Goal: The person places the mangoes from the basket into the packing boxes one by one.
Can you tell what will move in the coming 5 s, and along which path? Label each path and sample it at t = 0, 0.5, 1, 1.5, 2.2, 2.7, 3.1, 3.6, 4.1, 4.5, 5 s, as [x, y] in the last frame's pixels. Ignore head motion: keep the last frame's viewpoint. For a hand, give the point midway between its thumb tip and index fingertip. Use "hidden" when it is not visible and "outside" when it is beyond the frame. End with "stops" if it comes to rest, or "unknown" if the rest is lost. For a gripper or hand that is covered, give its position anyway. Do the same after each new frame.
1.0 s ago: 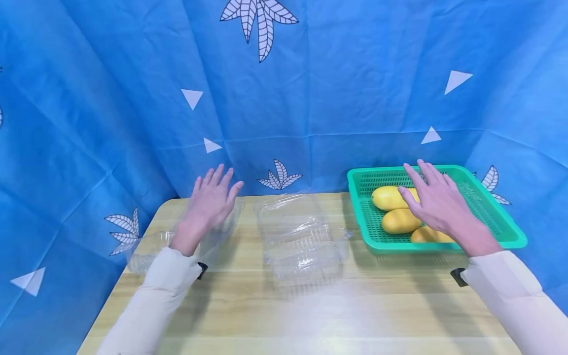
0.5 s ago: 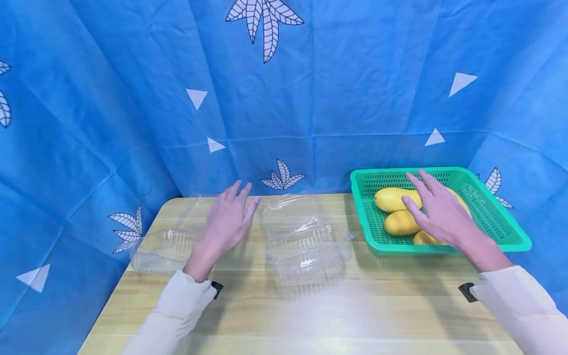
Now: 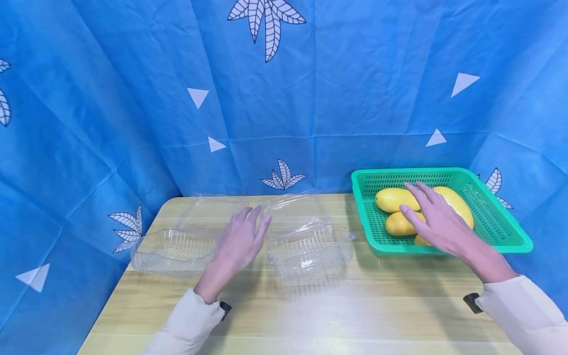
left hand: [261, 212] [263, 237] [271, 260] [267, 263] [261, 250] [264, 245] [266, 245] stops
right hand: [402, 196] [398, 205] [394, 211] [393, 210] [392, 202] [391, 192] [390, 193] [390, 193] [389, 201] [387, 202] [389, 192]

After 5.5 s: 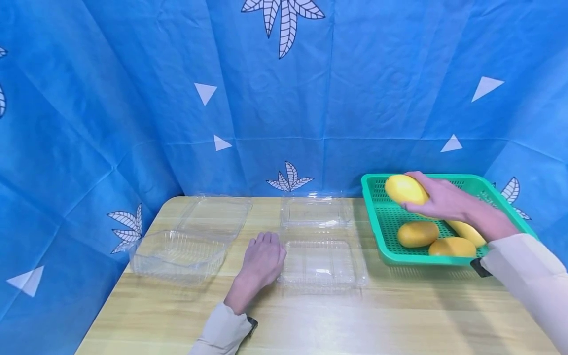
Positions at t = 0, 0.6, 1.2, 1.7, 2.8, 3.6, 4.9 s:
large yellow mango: [410, 192] [404, 191] [412, 195] [415, 198] [411, 203] [400, 206] [376, 216]
right hand: [401, 190] [396, 187] [407, 189] [413, 194] [410, 201] [397, 204] [369, 214]

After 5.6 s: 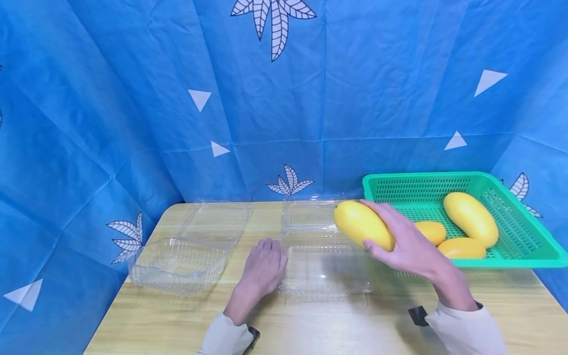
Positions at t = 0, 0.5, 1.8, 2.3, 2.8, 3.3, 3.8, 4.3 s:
large yellow mango: [365, 226] [355, 232] [333, 247] [324, 256] [320, 263] [320, 269] [317, 272] [315, 275]
right hand: [359, 223] [350, 229] [326, 248] [318, 256] [314, 262] [314, 267] [312, 270] [310, 272]

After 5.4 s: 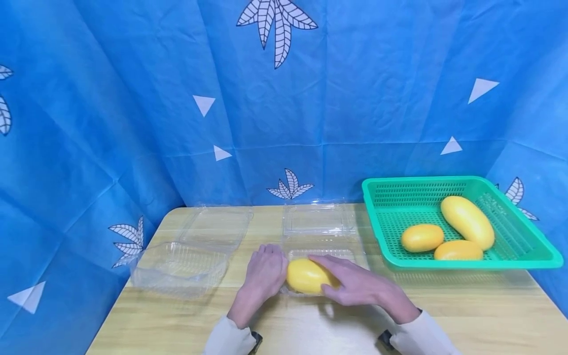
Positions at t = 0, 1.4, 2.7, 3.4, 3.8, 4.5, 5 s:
right hand: [311, 272] [337, 261] [375, 228] [400, 217] [403, 217] [404, 230] [410, 237]

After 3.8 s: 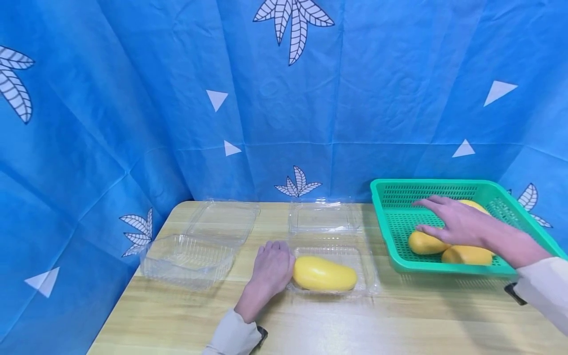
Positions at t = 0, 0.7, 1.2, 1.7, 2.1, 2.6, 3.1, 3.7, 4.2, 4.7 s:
small orange-yellow mango: [430, 241] [430, 241] [430, 241] [429, 241] [427, 241] [428, 240] [428, 235] [427, 225] [429, 219] [435, 216]
right hand: [413, 219] [413, 232] [418, 239] [417, 244] [416, 245] [417, 244] [416, 239] [415, 228] [418, 221] [421, 215]

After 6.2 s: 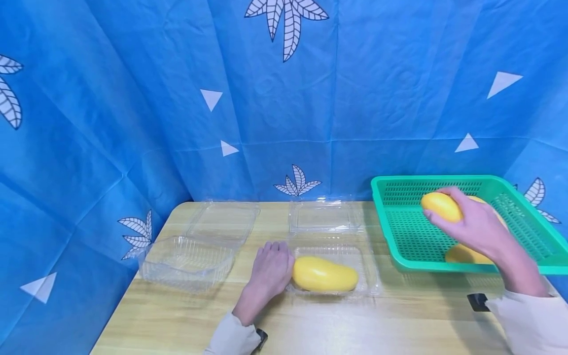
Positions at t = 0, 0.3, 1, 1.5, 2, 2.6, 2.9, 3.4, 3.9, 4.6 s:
small orange-yellow mango: [442, 207] [437, 211] [435, 214] [430, 215] [426, 218] [415, 221] [409, 222] [400, 225] [390, 227] [382, 226]
right hand: [430, 204] [425, 206] [421, 207] [417, 208] [412, 211] [401, 215] [396, 216] [385, 218] [377, 221] [367, 217]

